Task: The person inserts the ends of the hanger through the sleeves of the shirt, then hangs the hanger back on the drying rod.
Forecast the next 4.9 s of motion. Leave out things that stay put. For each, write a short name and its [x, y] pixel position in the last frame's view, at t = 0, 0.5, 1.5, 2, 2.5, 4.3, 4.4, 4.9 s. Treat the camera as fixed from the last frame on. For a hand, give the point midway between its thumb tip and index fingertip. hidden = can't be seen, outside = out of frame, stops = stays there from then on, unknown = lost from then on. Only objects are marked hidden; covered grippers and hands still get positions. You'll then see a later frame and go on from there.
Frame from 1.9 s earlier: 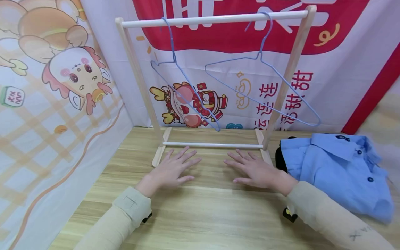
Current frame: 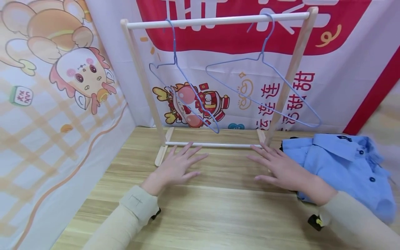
left hand: [202, 163] [212, 159] [249, 157] [270, 155] [279, 151] [294, 158] stops
right hand: [247, 166] [267, 163] [322, 153] [351, 150] [370, 151] [367, 166] [366, 165] [362, 163]

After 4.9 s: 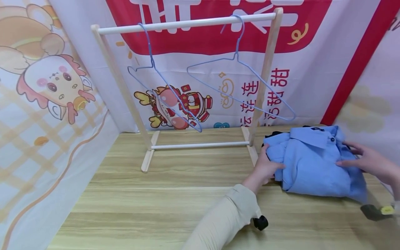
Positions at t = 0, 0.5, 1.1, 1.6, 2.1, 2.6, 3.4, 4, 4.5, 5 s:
light blue shirt: [314, 162] [314, 163] [314, 163] [314, 163] [312, 162] [311, 160] [305, 157] [295, 158] [286, 160] [279, 161]
left hand: [274, 154] [273, 153] [273, 152] [274, 151] [282, 158] [282, 157] [272, 152] [263, 153] [253, 154] [246, 156]
right hand: [337, 152] [337, 149] [336, 152] [336, 160] [328, 158] [326, 156] [320, 148] [307, 148] [296, 148] [287, 149]

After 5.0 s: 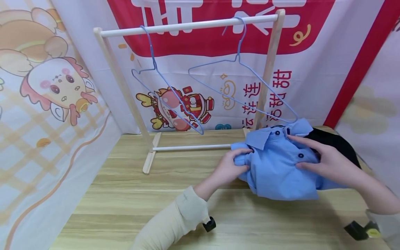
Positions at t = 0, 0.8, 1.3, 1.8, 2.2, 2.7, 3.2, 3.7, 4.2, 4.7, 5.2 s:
light blue shirt: [281, 163] [264, 166] [249, 166] [232, 166] [220, 167] [206, 168] [199, 174] [203, 180] [205, 187] stops
left hand: [248, 158] [232, 160] [218, 161] [203, 162] [193, 160] [181, 157] [173, 159] [175, 163] [178, 172] stops
right hand: [289, 151] [272, 154] [256, 154] [240, 155] [229, 155] [217, 154] [213, 158] [219, 165] [220, 173] [223, 177] [227, 178]

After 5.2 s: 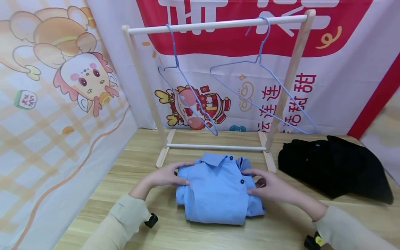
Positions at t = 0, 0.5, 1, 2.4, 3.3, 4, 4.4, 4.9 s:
light blue shirt: [217, 189] [218, 190] [218, 190] [218, 185] [224, 186] [227, 181] [228, 178] [227, 184]
left hand: [189, 172] [185, 165] [194, 153] [205, 151] [202, 173] [193, 155] [185, 153] [182, 166]
right hand: [240, 181] [247, 177] [248, 166] [244, 155] [251, 152] [256, 156] [263, 161] [261, 163]

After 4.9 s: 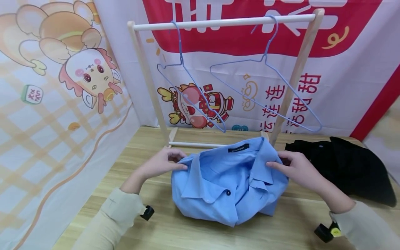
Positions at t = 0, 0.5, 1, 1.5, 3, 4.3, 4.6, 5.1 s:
left hand: [185, 164] [182, 173] [181, 154] [178, 151] [176, 155] [189, 153] [201, 165] [195, 157]
right hand: [264, 162] [268, 159] [274, 159] [279, 160] [273, 156] [269, 157] [268, 155] [264, 152]

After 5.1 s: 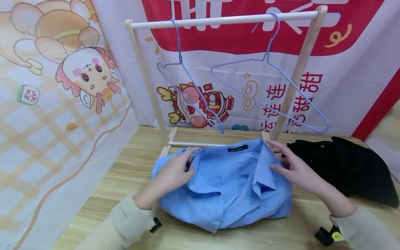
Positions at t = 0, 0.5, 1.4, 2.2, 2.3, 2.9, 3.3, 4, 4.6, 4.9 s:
light blue shirt: [226, 187] [223, 186] [224, 183] [222, 185] [223, 184] [223, 178] [224, 180] stops
left hand: [195, 158] [188, 155] [180, 151] [177, 150] [177, 149] [169, 147] [174, 145] [184, 154] [179, 160] [176, 151]
right hand: [265, 153] [260, 169] [276, 163] [266, 177] [269, 174] [279, 171] [279, 172] [276, 172] [278, 172] [280, 170]

